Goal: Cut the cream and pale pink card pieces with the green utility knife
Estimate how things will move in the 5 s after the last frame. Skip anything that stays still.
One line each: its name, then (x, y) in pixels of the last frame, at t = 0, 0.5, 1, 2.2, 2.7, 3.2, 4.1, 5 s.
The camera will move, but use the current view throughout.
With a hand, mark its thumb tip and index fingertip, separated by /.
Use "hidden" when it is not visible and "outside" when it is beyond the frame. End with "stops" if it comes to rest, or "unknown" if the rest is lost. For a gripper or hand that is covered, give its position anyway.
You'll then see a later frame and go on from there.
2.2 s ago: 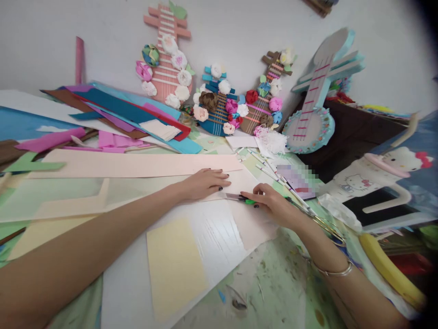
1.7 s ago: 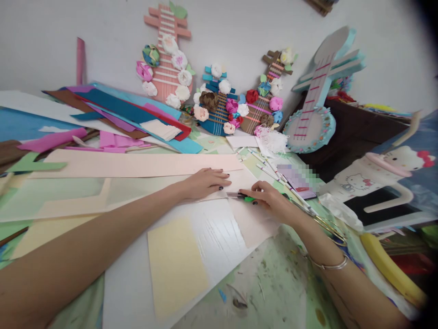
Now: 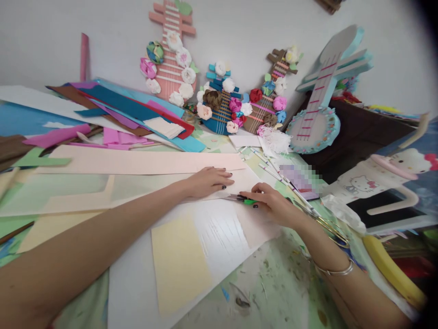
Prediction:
green utility knife: (248, 200) (245, 196) (248, 198) (241, 194) (241, 195) (242, 199) (236, 198) (233, 200)
right hand: (260, 201)/(239, 194) (253, 199)/(238, 193) (258, 203)/(243, 196) (249, 196)/(235, 192) (247, 198)/(233, 192) (252, 203)/(238, 196) (244, 200)/(230, 195) (243, 204)/(229, 198)

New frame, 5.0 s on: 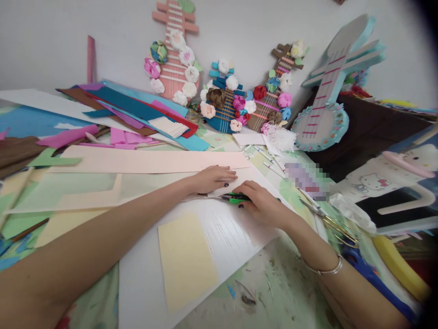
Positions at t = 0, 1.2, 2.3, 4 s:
green utility knife: (237, 198) (277, 186) (294, 187) (288, 189)
small pale pink paper piece: hidden (224, 182) (177, 121) (180, 126)
left hand: (225, 183)/(238, 181) (215, 166)/(216, 161) (172, 111)/(170, 112) (178, 126)/(175, 126)
right hand: (248, 202)/(233, 196) (279, 192)/(274, 182) (299, 191)/(290, 180) (289, 195)/(287, 183)

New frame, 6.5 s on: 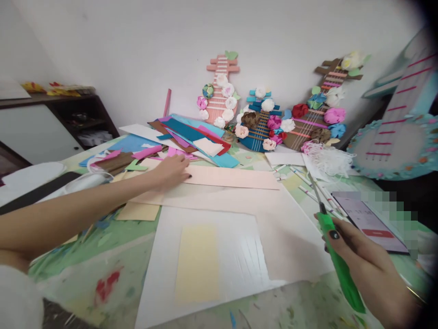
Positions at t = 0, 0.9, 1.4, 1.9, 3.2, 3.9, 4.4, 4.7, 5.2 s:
green utility knife: (337, 254) (321, 265) (324, 266) (322, 265) (317, 254) (317, 254) (322, 267) (311, 264) (302, 263)
cream rectangular card: (198, 263) (198, 263) (199, 265) (200, 274) (199, 282) (190, 313) (248, 259) (269, 231) (262, 237)
long pale pink paper sheet: (209, 187) (185, 181) (189, 188) stops
light green paper strip: (137, 167) (110, 160) stops
left hand: (189, 174)/(187, 167) (148, 143)/(133, 147) (197, 254)/(193, 226) (196, 275)/(201, 240) (191, 292)/(205, 242) (184, 327)/(201, 271) (248, 227)/(245, 223) (265, 206)/(265, 203) (236, 217)/(243, 215)
right hand: (326, 232)/(321, 221) (301, 243)/(302, 245) (299, 236)/(303, 241) (303, 235)/(310, 236) (307, 225)/(308, 231) (307, 225)/(310, 232) (296, 233)/(296, 240) (283, 238)/(290, 243) (277, 244)/(289, 261)

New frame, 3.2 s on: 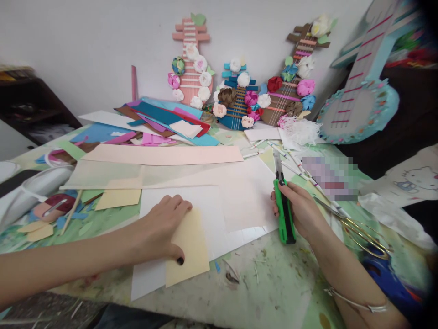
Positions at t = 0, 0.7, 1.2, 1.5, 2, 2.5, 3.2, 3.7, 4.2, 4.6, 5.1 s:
green utility knife: (283, 206) (283, 206) (286, 213) (279, 214) (272, 216) (274, 215) (270, 217) stops
cream rectangular card: (188, 247) (181, 270) (226, 218) (246, 195) (240, 202) (238, 203) (236, 206) (237, 206) stops
left hand: (181, 255)/(190, 215) (176, 280)/(188, 237) (224, 192)/(223, 191) (242, 175)/(242, 173) (217, 188)/(223, 187) (211, 221)/(222, 205) (209, 222)/(221, 207) (209, 223)/(223, 206) (209, 223)/(223, 208) (208, 224)/(221, 212) (208, 223)/(221, 212)
right hand: (276, 184)/(277, 189) (275, 184)/(279, 190) (266, 191)/(267, 198) (257, 199)/(263, 202) (253, 206)/(263, 216) (254, 207)/(258, 212) (254, 214)/(257, 215) (254, 214)/(257, 216) stops

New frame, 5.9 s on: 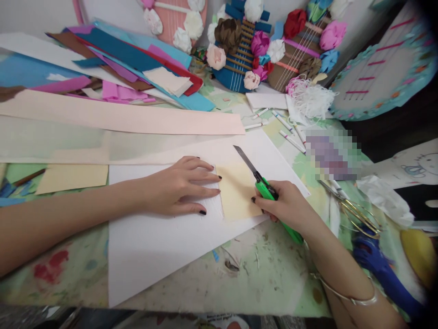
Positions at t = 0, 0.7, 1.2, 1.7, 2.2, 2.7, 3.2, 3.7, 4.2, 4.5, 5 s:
green utility knife: (272, 201) (272, 201) (272, 201) (272, 201) (272, 201) (273, 201) (298, 194) (283, 190) (277, 194) (320, 185) (313, 181)
left hand: (204, 209)/(220, 196) (204, 209)/(221, 195) (204, 209)/(221, 195) (203, 209)/(221, 195) (204, 211)/(222, 195) (219, 233)/(235, 205) (223, 237)/(237, 206) (226, 238)/(242, 201) (229, 239)/(246, 200) (231, 238)/(253, 187) (229, 235)/(250, 183)
right hand: (256, 199)/(260, 203) (256, 200)/(263, 205) (256, 199)/(263, 205) (256, 200)/(264, 205) (255, 201)/(265, 206) (257, 200)/(262, 204) (299, 158)/(292, 171) (278, 189)/(276, 160) (272, 200)/(282, 147) (337, 155)/(288, 146) (270, 165)/(263, 160)

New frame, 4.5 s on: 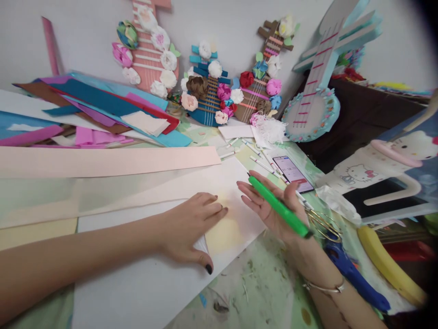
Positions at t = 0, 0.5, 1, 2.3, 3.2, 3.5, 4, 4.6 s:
green utility knife: (279, 207) (277, 203) (270, 209) (260, 216) (262, 219) (263, 220) (262, 221) (261, 224)
right hand: (283, 183)/(253, 176) (242, 192)/(237, 188) (241, 196)/(236, 187) (235, 200)/(230, 190) (235, 201)/(231, 192) (236, 201)/(231, 193) stops

